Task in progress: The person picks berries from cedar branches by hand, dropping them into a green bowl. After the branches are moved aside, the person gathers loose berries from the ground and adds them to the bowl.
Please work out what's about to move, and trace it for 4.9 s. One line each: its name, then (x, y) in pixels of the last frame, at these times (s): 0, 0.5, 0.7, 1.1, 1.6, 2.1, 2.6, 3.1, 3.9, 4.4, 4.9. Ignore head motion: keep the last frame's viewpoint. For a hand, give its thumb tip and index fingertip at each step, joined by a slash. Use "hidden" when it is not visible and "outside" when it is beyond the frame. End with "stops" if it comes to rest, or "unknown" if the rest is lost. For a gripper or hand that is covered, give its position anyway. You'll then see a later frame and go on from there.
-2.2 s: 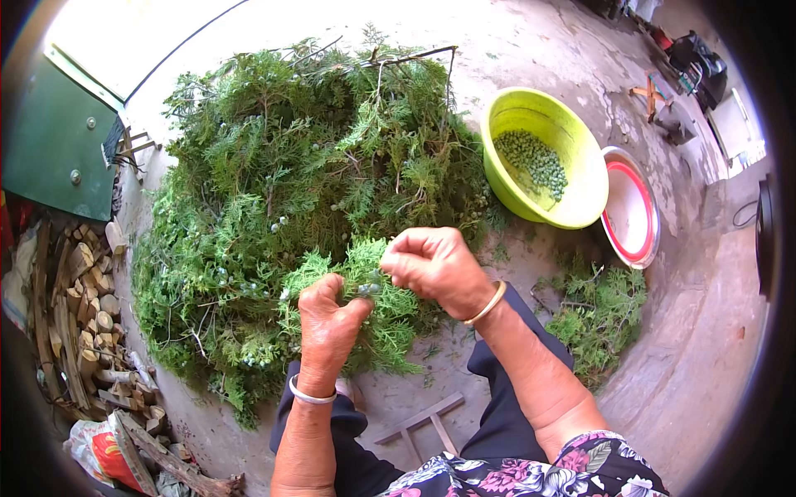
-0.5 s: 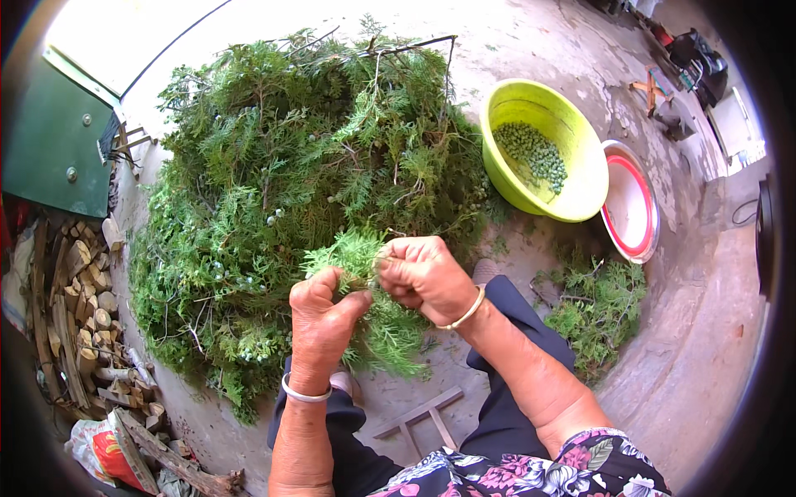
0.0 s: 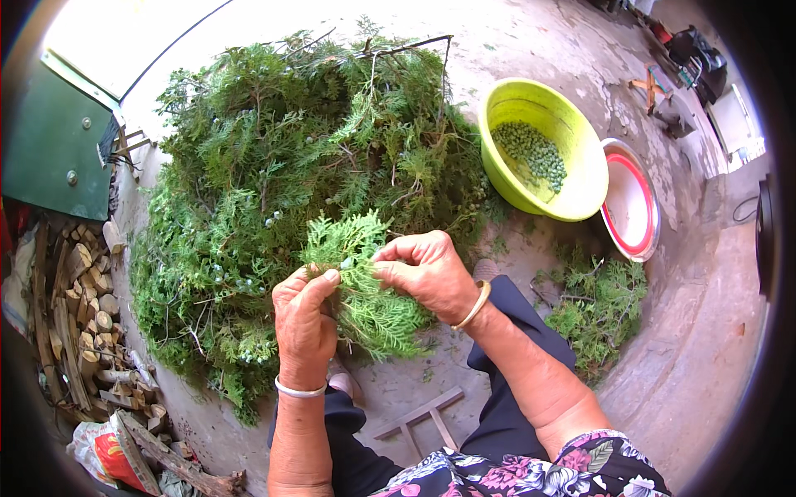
large forked cedar branch: (363, 286) (373, 289) (374, 294) (345, 302) (306, 294) (344, 236) (395, 224) (384, 219) (384, 215) (363, 220) (368, 231)
left hand: (332, 277)/(336, 268) (359, 284)/(366, 274) (356, 286)/(365, 275) (295, 272)/(311, 284) (243, 266)/(251, 272) (271, 261)/(288, 250) (360, 274)/(366, 266) (356, 278)/(349, 267) (337, 281)/(331, 271) (327, 291)/(319, 277) (324, 304)/(324, 289)
right hand: (376, 268)/(372, 269) (373, 278)/(371, 272) (373, 284)/(370, 286) (442, 202)/(432, 228) (378, 314)/(383, 304) (379, 268)/(385, 276) (369, 297)/(373, 293) (362, 297)/(375, 293) unknown

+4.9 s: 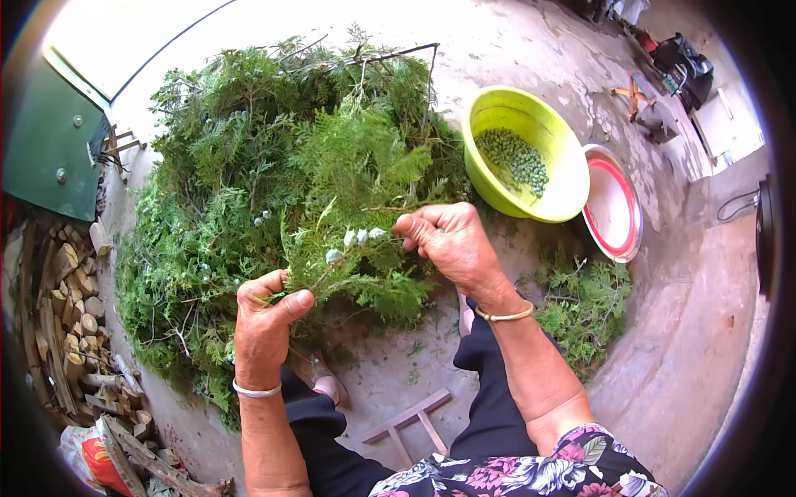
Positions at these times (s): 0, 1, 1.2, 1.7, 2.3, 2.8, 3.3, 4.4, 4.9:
large forked cedar branch: (354, 224) (365, 238) (367, 243) (374, 240) (385, 245) (385, 240) (367, 234) (359, 238) (367, 243)
left hand: (311, 294)/(311, 281) (319, 304)/(320, 302) (320, 308)/(323, 306) (330, 317)/(316, 300) (357, 308)/(328, 281) (358, 303)/(354, 301) (321, 295)/(321, 290) (321, 303)/(316, 302) (317, 308)/(308, 307)
right hand: (398, 217)/(399, 236) (368, 249)/(384, 264) (364, 268)/(372, 272) (365, 258)/(368, 260) (403, 201)/(397, 213) (407, 201)/(403, 203) (406, 215)/(400, 221) (385, 246)/(384, 248) (442, 187)/(439, 188)

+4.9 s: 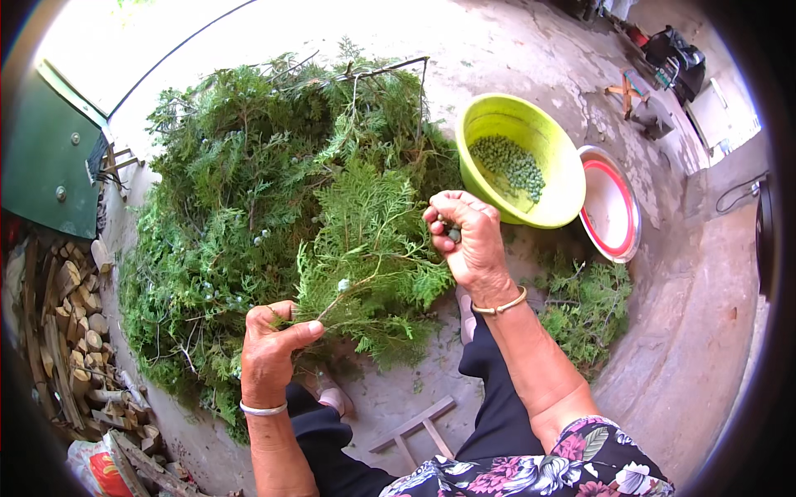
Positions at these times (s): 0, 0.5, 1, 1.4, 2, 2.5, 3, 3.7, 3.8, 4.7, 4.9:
large forked cedar branch: (367, 261) (343, 250) (370, 252) (373, 253) (337, 254) (314, 232) (332, 235) (379, 243) (382, 244) (301, 247) (287, 231)
handful of green cedar berries: (450, 231) (439, 233) (387, 266) (379, 275) (418, 261) (537, 175) hidden hidden hidden hidden hidden
left hand: (320, 325)/(312, 325) (307, 309)/(300, 315) (339, 314)/(336, 312) (337, 319)/(332, 316) (304, 308)/(280, 295) (261, 291)/(265, 299) (256, 280)/(268, 291) (306, 284)/(316, 296) (310, 286)/(318, 296) (329, 307)/(336, 282) (311, 311)/(331, 283)
right hand: (439, 202)/(436, 203) (440, 192)/(424, 208) (361, 279)/(364, 266) (365, 284)/(362, 266) (397, 236)/(391, 245) (584, 167)/(548, 165) (569, 177)/(551, 173) (389, 261)/(381, 253) (394, 261)/(385, 250) (394, 244)/(394, 254) (423, 216)/(417, 220)

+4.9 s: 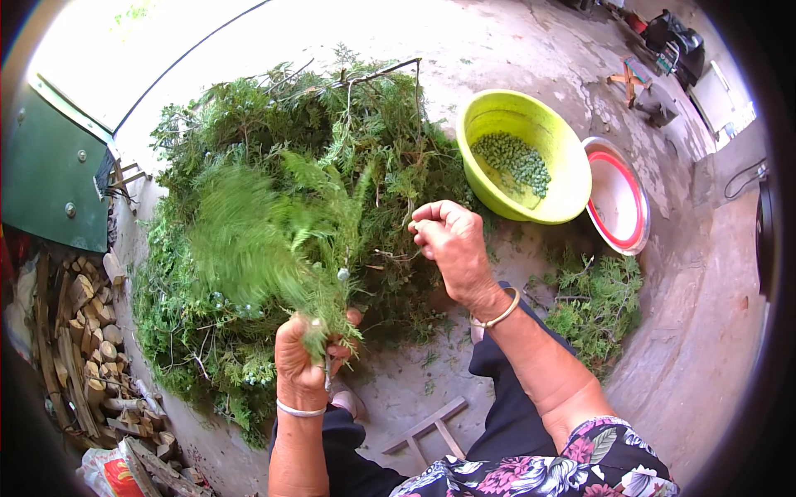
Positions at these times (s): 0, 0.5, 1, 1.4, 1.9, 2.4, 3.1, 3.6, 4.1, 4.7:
large forked cedar branch: (286, 242) (294, 257) (298, 254) (273, 267) (269, 253) (344, 238) (652, 197) hidden hidden hidden
small cedar sprig with berries: hidden hidden hidden hidden hidden hidden (319, 315) (319, 315) (318, 309) (289, 347)
left hand: (312, 319)/(332, 291) (320, 326)/(340, 297) (321, 321)/(342, 294) (303, 330)/(331, 292) (299, 284)/(318, 270) (332, 329)/(334, 299) (262, 298)/(266, 301) (258, 327)/(261, 330) (316, 316)/(307, 311) (264, 341)/(269, 342)
right hand: (418, 221)/(413, 225) (359, 287)/(352, 284) (383, 260)/(387, 281) (513, 174)/(513, 169) (398, 276)/(400, 261) (341, 332)/(346, 327) (642, 272)/(638, 271) (536, 300)/(533, 287) (397, 294)/(400, 288) (563, 393)/(550, 389)

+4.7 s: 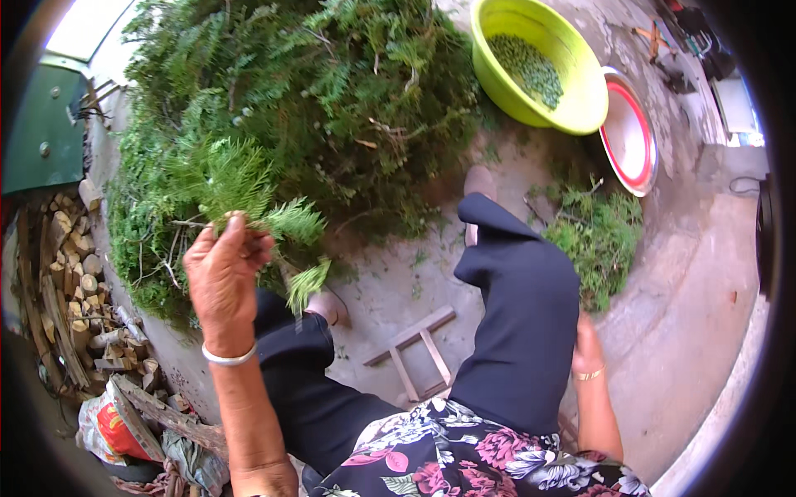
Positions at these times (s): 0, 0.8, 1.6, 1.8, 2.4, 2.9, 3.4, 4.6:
small cedar sprig with berries: (255, 211) (273, 206) (205, 215) (234, 226) (296, 158) (330, 60) (241, 100) (323, 135)
left hand: (230, 220)/(237, 221) (246, 243)/(255, 242) (224, 226)/(243, 228) (247, 227)/(263, 231) (219, 197)/(230, 190) (292, 206)/(269, 181) (208, 158)/(211, 149) (311, 190)/(318, 192)
right hand: (567, 319)/(552, 312) (518, 230)/(510, 233) (579, 248)/(574, 243) (396, 240)/(385, 195) (365, 128)/(360, 145) (427, 76)/(407, 85) (324, 173)/(303, 243) (336, 155)/(328, 155)

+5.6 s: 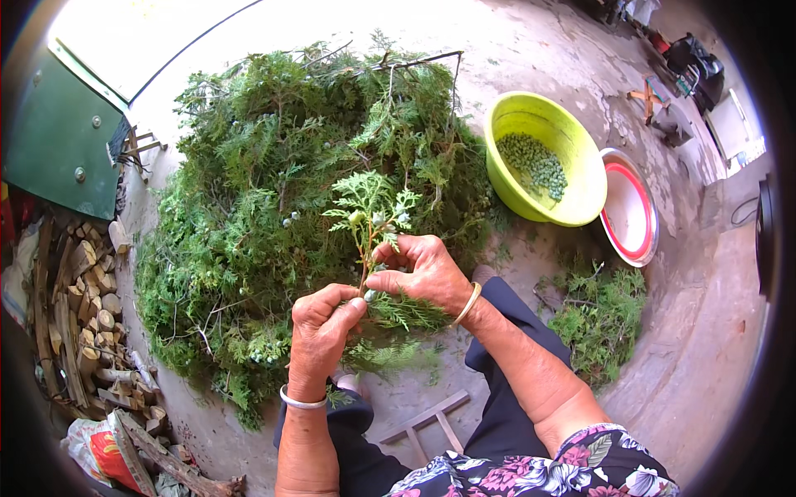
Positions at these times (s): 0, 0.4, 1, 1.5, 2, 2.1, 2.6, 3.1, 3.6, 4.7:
small cedar sprig with berries: (379, 273) (381, 275) (364, 274) (353, 270) (352, 263) (356, 267) (346, 267) (361, 258) (351, 263) (370, 280)
handful of green cedar berries: hidden hidden hidden hidden hidden hidden (431, 249) (421, 252) (411, 255) (413, 257)
left hand: (360, 303)/(363, 304) (355, 307)/(358, 310) (347, 297)/(351, 300) (334, 286)/(342, 290) (341, 284)/(346, 283) (339, 287)/(344, 286) (335, 285)/(339, 287) (361, 292)/(363, 290) (348, 293)/(351, 291) (354, 284)/(360, 286)
right hand: (371, 281)/(376, 267) (403, 235)/(395, 244) (376, 284)/(377, 290) (374, 285)/(366, 283) (376, 271)/(370, 274) (394, 249)/(386, 260) (406, 225)/(405, 223) (364, 280)/(363, 282) (407, 233)/(398, 244) (381, 264)/(380, 261)

